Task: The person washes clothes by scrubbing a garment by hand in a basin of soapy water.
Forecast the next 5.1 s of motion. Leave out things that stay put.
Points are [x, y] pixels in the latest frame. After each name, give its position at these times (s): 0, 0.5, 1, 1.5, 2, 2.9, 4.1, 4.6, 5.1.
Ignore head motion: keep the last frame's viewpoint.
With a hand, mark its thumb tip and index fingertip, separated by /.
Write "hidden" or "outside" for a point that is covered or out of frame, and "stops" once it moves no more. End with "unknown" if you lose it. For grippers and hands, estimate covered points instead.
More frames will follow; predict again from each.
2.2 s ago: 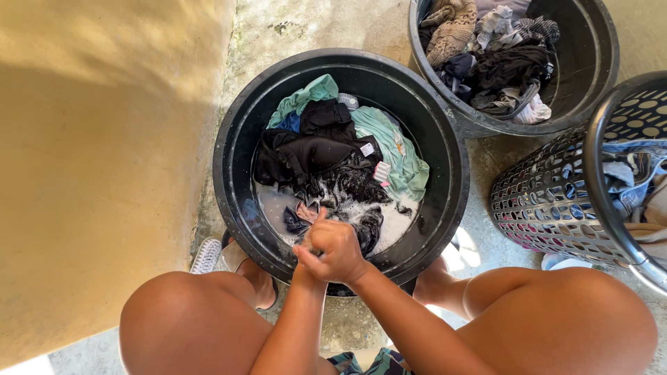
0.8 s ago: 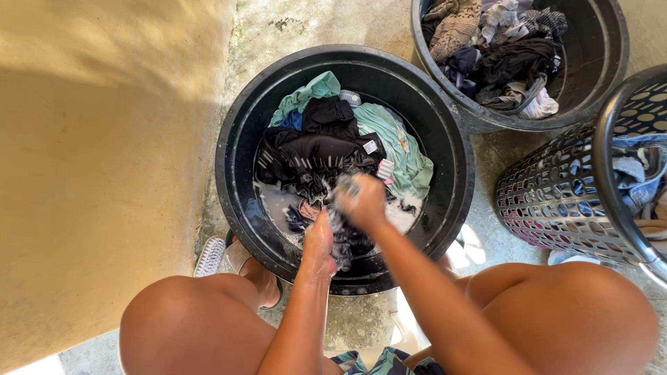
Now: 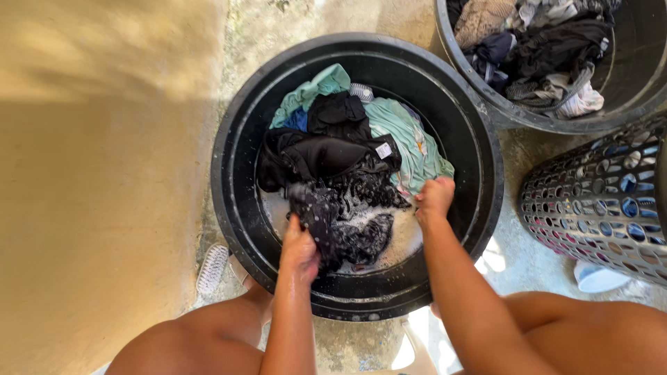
black polka-dot garment: [331, 227] [325, 214] [309, 214] [335, 229] [337, 242] [324, 225] [335, 230] [350, 238] [330, 228]
pink and white striped soap bar: [405, 194] [419, 212] [392, 197] [357, 177] [410, 172] stops
left hand: [325, 223]/[314, 208] [287, 205]/[316, 190] [299, 214]/[325, 204] [299, 208]/[338, 204] [287, 228]/[316, 230] [247, 206]/[271, 192] [275, 205]/[287, 216] [342, 220]/[342, 232] [305, 205]/[284, 177]
right hand: [419, 183]/[429, 177] [430, 198]/[422, 194] [320, 193]/[312, 192] [359, 162]/[353, 154] [364, 241]/[358, 226] [377, 235]/[377, 227] [376, 227]/[363, 205] [361, 215]/[371, 216] [356, 264]/[354, 240]

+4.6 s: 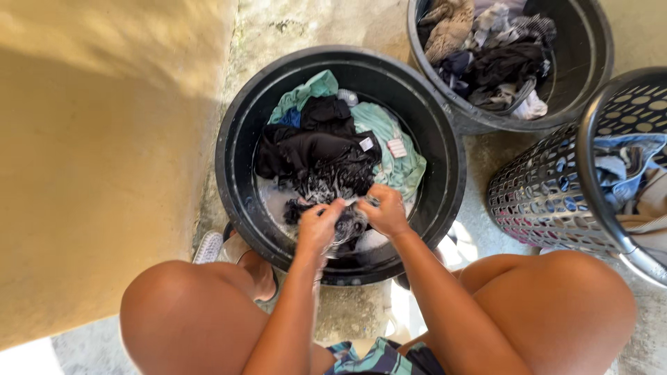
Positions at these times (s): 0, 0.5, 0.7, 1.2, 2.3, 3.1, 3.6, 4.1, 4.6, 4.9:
black polka-dot garment: [347, 221] [329, 210] [333, 213] [357, 233] [347, 234] [333, 227] [358, 218] [318, 208] [340, 245] [340, 210]
left hand: [340, 203]/[340, 215] [309, 179]/[291, 158] [286, 194]/[296, 200] [345, 208]/[350, 213] [343, 209]/[353, 218] [333, 206]/[342, 205] [375, 247]/[361, 219] [300, 180]/[298, 168] [324, 204]/[340, 203] [321, 184]/[328, 180]
right hand: [358, 200]/[367, 202] [353, 249]/[351, 228] [367, 223]/[361, 196] [367, 212]/[378, 209] [352, 211]/[362, 209] [307, 232]/[316, 230] [363, 185]/[360, 201] [363, 239]/[362, 226] [327, 219]/[338, 224] [367, 217]/[373, 191]

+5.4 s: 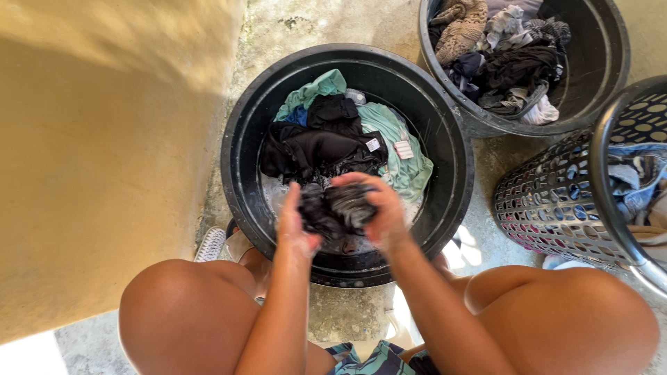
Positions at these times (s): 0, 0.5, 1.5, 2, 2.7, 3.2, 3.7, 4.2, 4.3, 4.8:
black polka-dot garment: [336, 209] [352, 220] [332, 213] [351, 224] [349, 214] [337, 213] [338, 235] [336, 227] [343, 243] [344, 201]
left hand: [294, 184]/[318, 191] [340, 198]/[316, 208] [272, 199]/[288, 199] [327, 200]/[350, 207] [322, 190]/[334, 192] [319, 186]/[319, 186] [331, 207]/[341, 210] [319, 200]/[332, 204] [325, 205]/[345, 209] [332, 188]/[336, 177]
right hand: [368, 200]/[352, 187] [367, 185]/[376, 192] [379, 206]/[377, 188] [365, 193]/[379, 201] [390, 169]/[396, 167] [370, 227]/[367, 214] [333, 208]/[336, 216] [313, 241]/[327, 243] [324, 218]/[335, 228] [396, 201]/[375, 194]

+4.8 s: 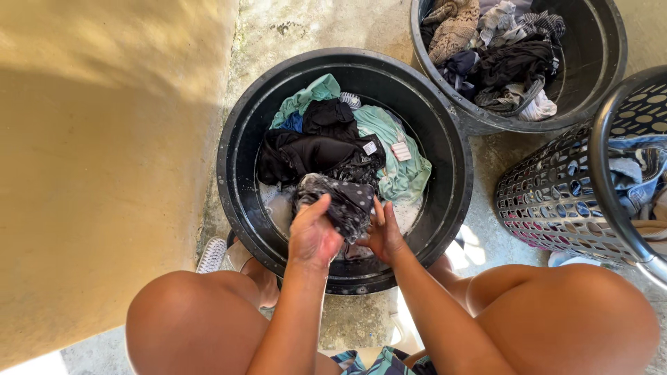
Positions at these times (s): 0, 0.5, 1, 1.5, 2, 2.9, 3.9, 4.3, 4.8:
black polka-dot garment: [339, 205] [311, 222] [334, 225] [328, 228] [339, 220] [349, 225] [349, 238] [350, 227] [332, 231]
left hand: [326, 193]/[329, 182] [305, 209]/[323, 202] [338, 218]/[339, 217] [300, 212]/[322, 213] [348, 216]/[341, 221] [356, 211]/[355, 224] [337, 209]/[347, 216] [350, 240]/[344, 235] [329, 206]/[339, 207]
right hand: [392, 203]/[371, 197] [306, 244]/[315, 228] [355, 217]/[356, 206] [336, 216]/[344, 213] [363, 192]/[375, 202] [369, 209]/[378, 214] [358, 210]/[361, 214] [349, 242]/[350, 201] [312, 229]/[320, 228]

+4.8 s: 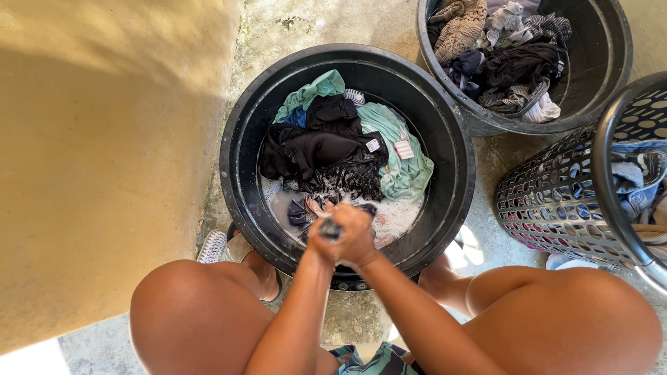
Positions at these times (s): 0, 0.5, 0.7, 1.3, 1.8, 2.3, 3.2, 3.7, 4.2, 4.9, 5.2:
black polka-dot garment: [333, 227] [331, 229] [349, 235] [345, 215] [337, 211] [344, 222] [376, 203] [321, 221] [351, 238] [329, 221] [347, 243]
left hand: [330, 203]/[341, 204] [318, 195]/[335, 195] [331, 202]/[344, 202] [359, 210]/[355, 202] [311, 194]/[317, 203] [317, 202]/[322, 200] [360, 239]/[351, 237] [265, 190]/[284, 189] [341, 206]/[352, 212] [299, 199]/[310, 204] [336, 214]/[340, 217]
right hand: [313, 225]/[322, 225] [309, 242]/[324, 236] [340, 195]/[356, 207] [357, 227]/[351, 202] [334, 227]/[335, 201] [362, 201]/[363, 186] [410, 161]/[400, 163] [358, 239]/[352, 218] [348, 199]/[353, 206] [345, 220]/[343, 201] [338, 202]/[347, 208]

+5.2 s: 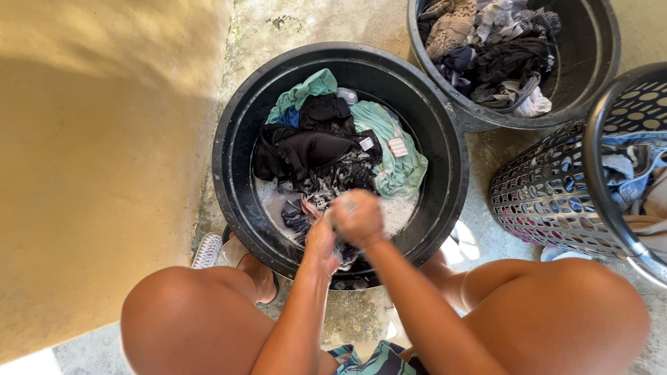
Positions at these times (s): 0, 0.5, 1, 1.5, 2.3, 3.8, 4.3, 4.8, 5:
black polka-dot garment: [344, 242] [332, 219] [347, 229] [356, 208] [348, 227] [345, 230] [342, 210] [309, 215] [322, 217]
left hand: [332, 213]/[336, 216] [309, 181]/[307, 182] [333, 202]/[340, 205] [363, 218]/[357, 211] [331, 198]/[339, 200] [323, 202]/[338, 212] [327, 192]/[323, 183] [319, 201]/[328, 201] [321, 201]/[332, 203]
right hand: [333, 201]/[343, 207] [353, 226]/[349, 212] [347, 189]/[354, 196] [367, 211]/[359, 184] [336, 191]/[341, 192] [346, 187]/[355, 201] [349, 258]/[355, 225] [316, 244]/[322, 231] [322, 204]/[333, 211]

